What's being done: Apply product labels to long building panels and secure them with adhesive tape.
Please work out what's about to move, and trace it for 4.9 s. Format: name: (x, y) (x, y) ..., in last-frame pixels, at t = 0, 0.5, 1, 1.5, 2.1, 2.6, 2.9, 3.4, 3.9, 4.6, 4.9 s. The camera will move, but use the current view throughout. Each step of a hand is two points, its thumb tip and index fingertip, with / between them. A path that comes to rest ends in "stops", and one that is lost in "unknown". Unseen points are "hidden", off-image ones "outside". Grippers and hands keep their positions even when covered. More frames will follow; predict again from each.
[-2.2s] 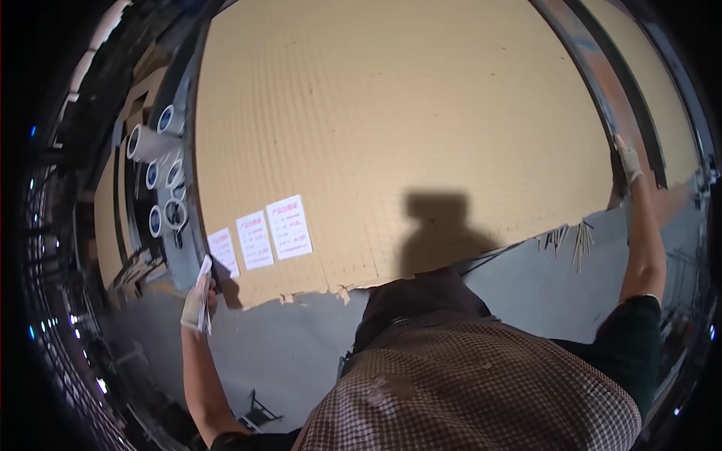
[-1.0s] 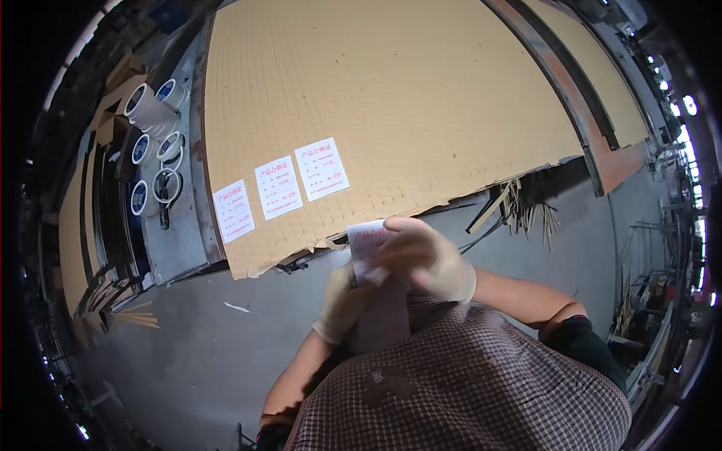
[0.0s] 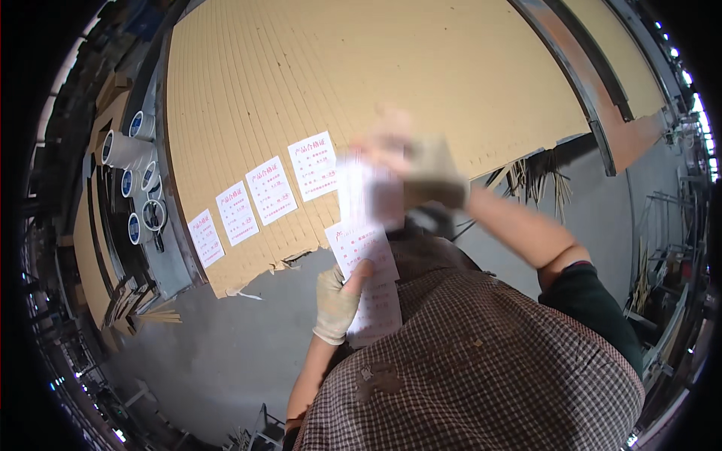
stack of white product labels: (367, 280) (385, 270) (417, 250) (424, 245) (476, 228) (506, 219) (506, 219) (507, 224) (515, 214) (533, 203) (538, 226)
white label with red print: (368, 192) (375, 136) stops
white label with red print: hidden hidden hidden (433, 210) (474, 110) stops
white label with red print: hidden hidden hidden hidden hidden hidden hidden (517, 141) (509, 103) stops
left hand: (368, 265)/(372, 261) (386, 252)/(388, 249) (417, 239)/(416, 237) (423, 229)/(427, 228) (477, 214)/(476, 219) (504, 206)/(501, 210) (504, 208)/(502, 213) (505, 211)/(502, 213) (514, 203)/(511, 207) (529, 194)/(526, 203) (532, 197)/(527, 199)
right hand: (366, 170)/(358, 147) (380, 223)/(358, 190) (416, 108)/(403, 79) (451, 187)/(447, 166) (481, 184)/(472, 150) (508, 183)/(493, 146) (511, 189)/(501, 148) (518, 133)/(506, 113) (518, 171)/(508, 140) (540, 142)/(533, 117) (572, 140)/(566, 114)

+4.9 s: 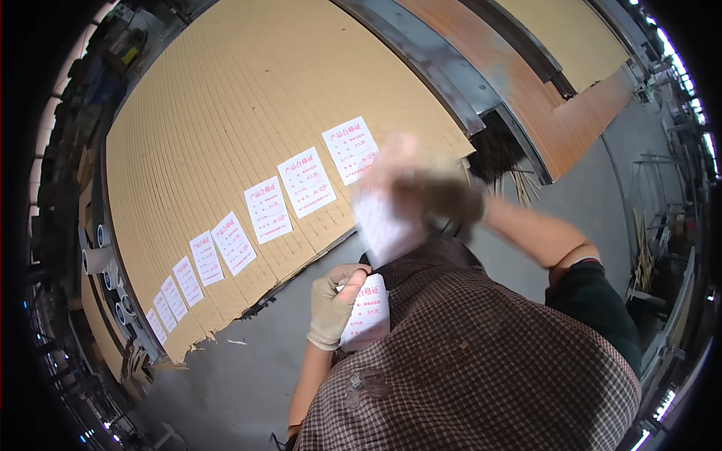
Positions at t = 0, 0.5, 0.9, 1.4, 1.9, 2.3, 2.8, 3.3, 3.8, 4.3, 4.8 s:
stack of white product labels: (367, 311) (303, 347) (168, 367) (148, 313) stops
white label with red print: (387, 222) (403, 121) stops
roll of white adhesive tape: (127, 304) (127, 304) (127, 304) (126, 302) (136, 409) (217, 450) outside (360, 441) (292, 430) (192, 393) (164, 313)
worn blue bench: hidden outside outside outside outside outside (431, 444) (327, 429) (272, 417) (246, 419) (246, 419)
bundle of long tan panels: (120, 242) (120, 242) (120, 242) (120, 242) (120, 242) (120, 242) (120, 242) (120, 242) (120, 242) (133, 260) (142, 272)
left hand: (363, 276)/(367, 273) (302, 345)/(283, 317) (166, 363)/(157, 361) (142, 300)/(137, 292) (145, 389)/(151, 379) (209, 417)/(214, 413) (321, 443)/(329, 434) (284, 387)/(287, 373) (181, 330)/(196, 327) (168, 318)/(188, 315) (183, 323)/(200, 317)
right hand: (387, 202)/(364, 172) (389, 113)/(370, 97) (279, 177)/(261, 158) (187, 287)/(174, 274) (155, 393)/(137, 374) (219, 427)/(215, 423) outside (360, 427)/(369, 424) (296, 420)/(309, 415) (213, 375)/(205, 373) (176, 301)/(174, 299)

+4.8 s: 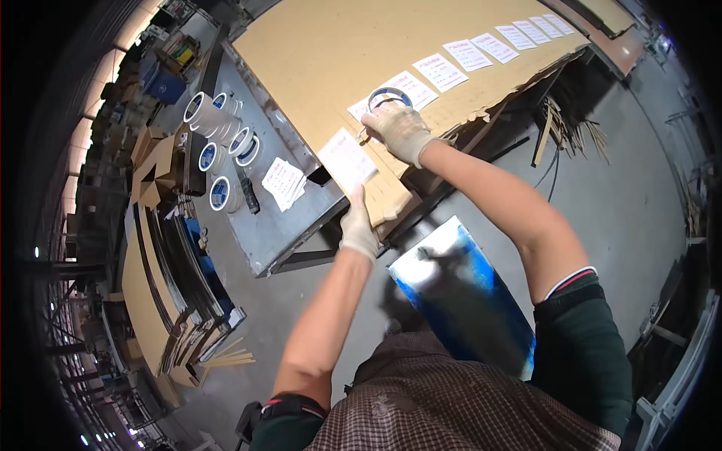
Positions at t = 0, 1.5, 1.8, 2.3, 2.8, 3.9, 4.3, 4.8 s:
white label with red print: (347, 160) (407, 207) (417, 212) (373, 198) (393, 207) (489, 351) (446, 324) (476, 348)
roll of white adhesive tape: (389, 105) hidden (424, 186) (387, 211) (429, 186) (412, 196) (390, 212) (429, 186)
bundle of long tan panels: (307, 113) (364, 150) (371, 162) (345, 161) (365, 163) (412, 230) (374, 198) (412, 228)
left hand: (358, 183)/(374, 188) (390, 239)/(393, 239) (405, 235)/(406, 222) (414, 228)/(409, 232) (389, 219)/(383, 216) (408, 246)/(409, 235) (418, 237)/(408, 230) (391, 230)/(385, 222)
right hand: (374, 132)/(373, 128) (440, 205)/(437, 203) (410, 210)/(413, 201) (392, 237)/(382, 195) (436, 206)/(440, 208) (407, 226)/(406, 212) (398, 229)/(386, 192) (441, 206)/(440, 208)

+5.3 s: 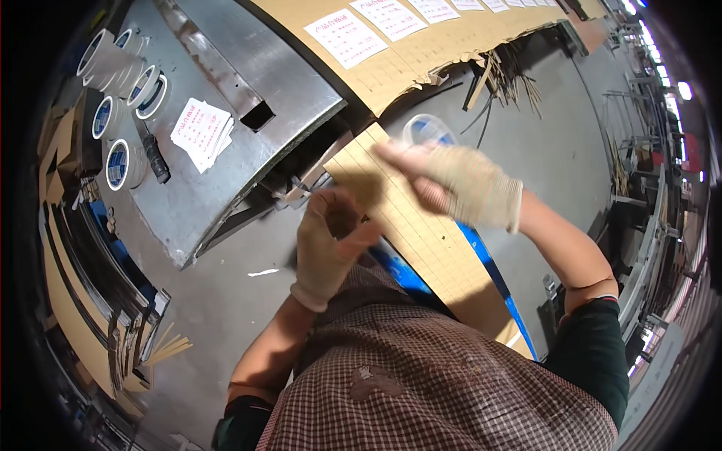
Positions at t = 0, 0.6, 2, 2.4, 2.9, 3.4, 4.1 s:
white label with red print: hidden hidden hidden (539, 409) hidden hidden (455, 396)
roll of white adhesive tape: (428, 136) (402, 134) (498, 193) (469, 376) (427, 380) (376, 380) (508, 355)
bundle of long tan panels: (451, 265) (445, 253) (448, 263) (473, 285) (478, 417) (352, 381) (281, 375)
long square metal tube: (209, 62) (209, 62) (192, 71) (178, 61) stops
left hand: (375, 217)/(360, 216) (363, 206)/(358, 190) (255, 123)/(242, 117) (457, 317)/(504, 290) (384, 408)/(425, 382) (346, 381)/(341, 361) (196, 353)/(197, 316)
right hand: (423, 201)/(395, 181) (386, 155)/(387, 152) (499, 198)/(488, 197) (503, 389)/(474, 354) outside/(564, 435) (359, 415)/(359, 383) (512, 383)/(489, 345)

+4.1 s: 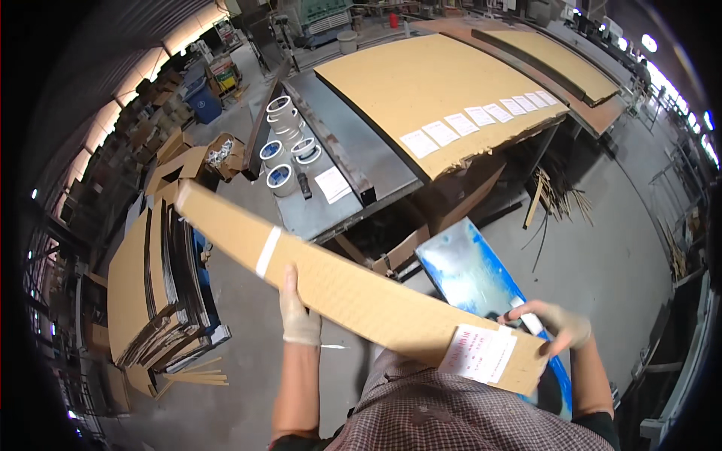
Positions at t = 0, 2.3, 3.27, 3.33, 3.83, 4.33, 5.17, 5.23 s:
white label with red print: (478, 354) hidden hidden hidden (351, 136) stops
white label with red print: (419, 143) (419, 143) (419, 143) (419, 143) (419, 143) (419, 143) (384, 152) (385, 151)
roll of white adhesive tape: (526, 319) hidden hidden hidden hidden hidden (459, 160) (430, 135)
bundle of long tan panels: (344, 293) hidden hidden hidden (327, 110) stops
bundle of long tan panels: (372, 104) (372, 104) (372, 104) (372, 104) (372, 104) (372, 104) (344, 110) (346, 108)
left hand: (293, 264)/(305, 253) (171, 388)/(167, 374) (182, 359)/(182, 351) (192, 365)/(192, 356) (227, 366)/(229, 356) (308, 276)/(317, 272) (388, 167)/(376, 187) (389, 168)/(375, 186)

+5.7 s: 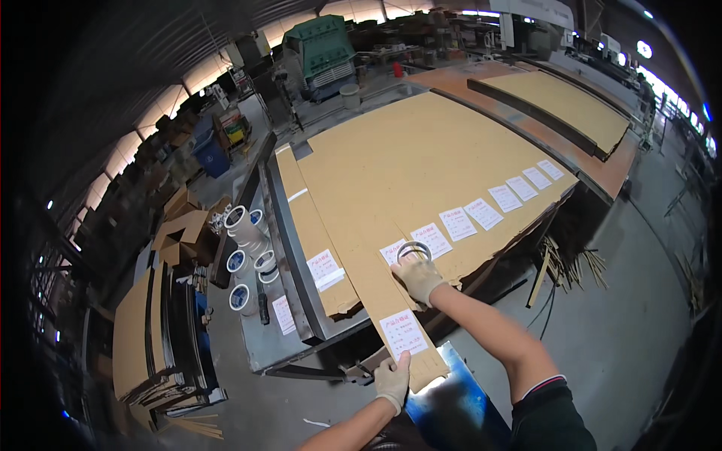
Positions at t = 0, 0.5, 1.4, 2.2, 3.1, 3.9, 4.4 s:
roll of white adhesive tape: (413, 256) (418, 357) (416, 343) (463, 341) (397, 359) (454, 347) (417, 357)
bundle of long tan panels: (355, 254) (337, 246) (337, 243) (397, 319) (403, 316) (428, 371) (440, 410)
left hand: (402, 351)/(392, 358) (389, 367)/(397, 372) (420, 350)/(418, 348) (408, 365)/(404, 373) (407, 372)/(412, 370) (405, 364)/(399, 368) (405, 374)/(401, 374)
right hand: (406, 281)/(399, 273) (424, 354)/(418, 345) (400, 352)/(400, 331) (452, 357)/(444, 341) (404, 360)/(407, 350) (444, 349)/(439, 346) (405, 379)/(395, 372)

